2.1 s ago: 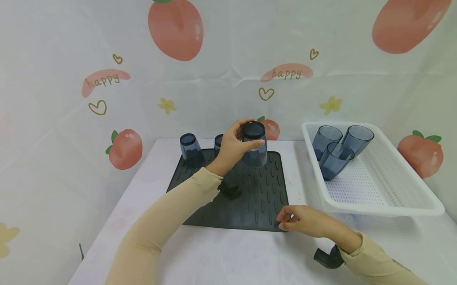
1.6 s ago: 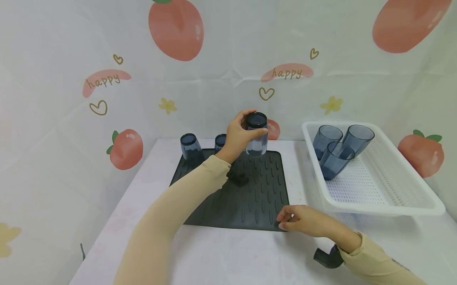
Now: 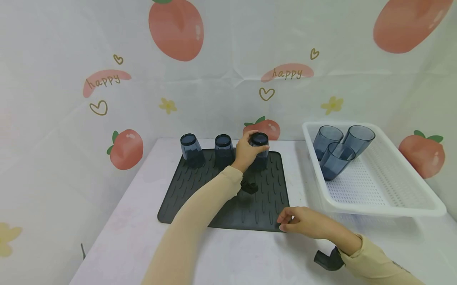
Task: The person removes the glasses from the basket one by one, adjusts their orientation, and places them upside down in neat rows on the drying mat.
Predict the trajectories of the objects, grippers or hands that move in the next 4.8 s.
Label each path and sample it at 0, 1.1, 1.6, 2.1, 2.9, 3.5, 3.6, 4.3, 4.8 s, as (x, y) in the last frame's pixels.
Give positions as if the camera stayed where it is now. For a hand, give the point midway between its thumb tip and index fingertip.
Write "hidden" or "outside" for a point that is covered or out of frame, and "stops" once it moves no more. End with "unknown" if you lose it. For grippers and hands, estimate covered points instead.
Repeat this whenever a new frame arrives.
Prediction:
right hand: (277, 230) (275, 230) (275, 228) (278, 221) (297, 188) (320, 161) (322, 157) (342, 135) (345, 127)

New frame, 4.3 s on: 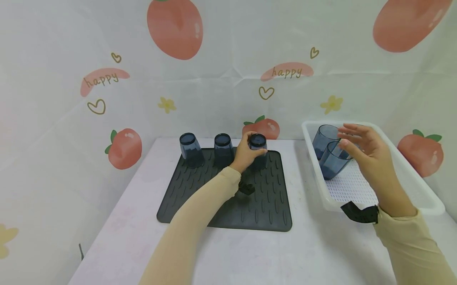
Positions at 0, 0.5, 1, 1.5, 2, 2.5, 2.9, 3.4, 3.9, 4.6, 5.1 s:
right hand: (342, 134) (345, 126) (350, 123) (345, 128) (341, 132) (338, 137) (337, 138) (336, 141) (333, 146) (331, 149) (331, 151)

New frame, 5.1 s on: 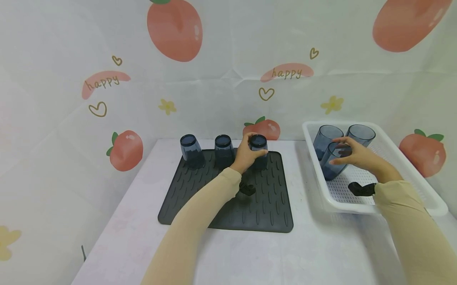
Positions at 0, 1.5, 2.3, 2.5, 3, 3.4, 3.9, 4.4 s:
translucent blue drinking glass: (335, 162) (343, 172) (346, 171) (346, 169) (349, 163) (352, 155) (346, 150) (337, 151)
right hand: (332, 151) (338, 162) (343, 161) (345, 158) (350, 152) (354, 144) (356, 142) (346, 144)

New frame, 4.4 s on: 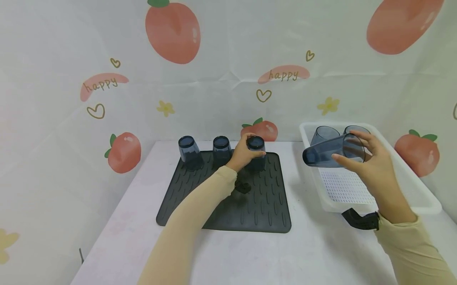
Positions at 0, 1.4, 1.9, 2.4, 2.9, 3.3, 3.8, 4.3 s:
translucent blue drinking glass: (333, 151) (317, 154) (310, 158) (303, 162) (295, 166) (290, 169) (287, 171) (285, 171)
left hand: (259, 143) (249, 132) (250, 136) (255, 146) (259, 159) (264, 168) (267, 174) (268, 175)
right hand: (341, 144) (324, 148) (318, 153) (311, 156) (304, 161) (300, 165) (296, 166) (295, 167)

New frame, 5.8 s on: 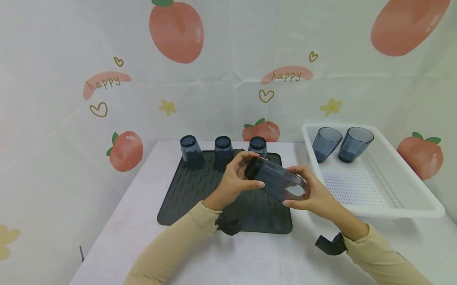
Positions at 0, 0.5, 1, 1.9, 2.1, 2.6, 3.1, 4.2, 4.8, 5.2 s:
translucent blue drinking glass: (276, 180) (274, 184) (269, 185) (258, 181) (255, 181) (245, 182) (230, 178) (184, 168) (178, 179) (180, 182)
left hand: (259, 170) (266, 170) (265, 171) (255, 167) (252, 167) (244, 170) (229, 167) (177, 157) (172, 166) (175, 169)
right hand: (284, 188) (276, 193) (279, 197) (278, 207) (278, 212) (278, 217) stops

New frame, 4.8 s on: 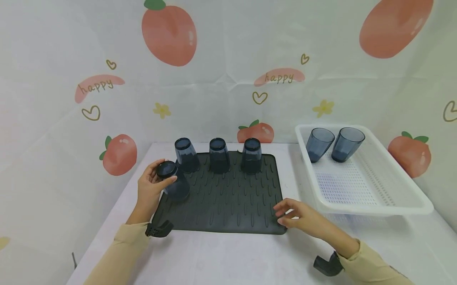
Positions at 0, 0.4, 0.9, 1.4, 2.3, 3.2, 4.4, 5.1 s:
right hand: (275, 217) (274, 216) (274, 216) (274, 217) (273, 216) (280, 186) (327, 117) (349, 107)

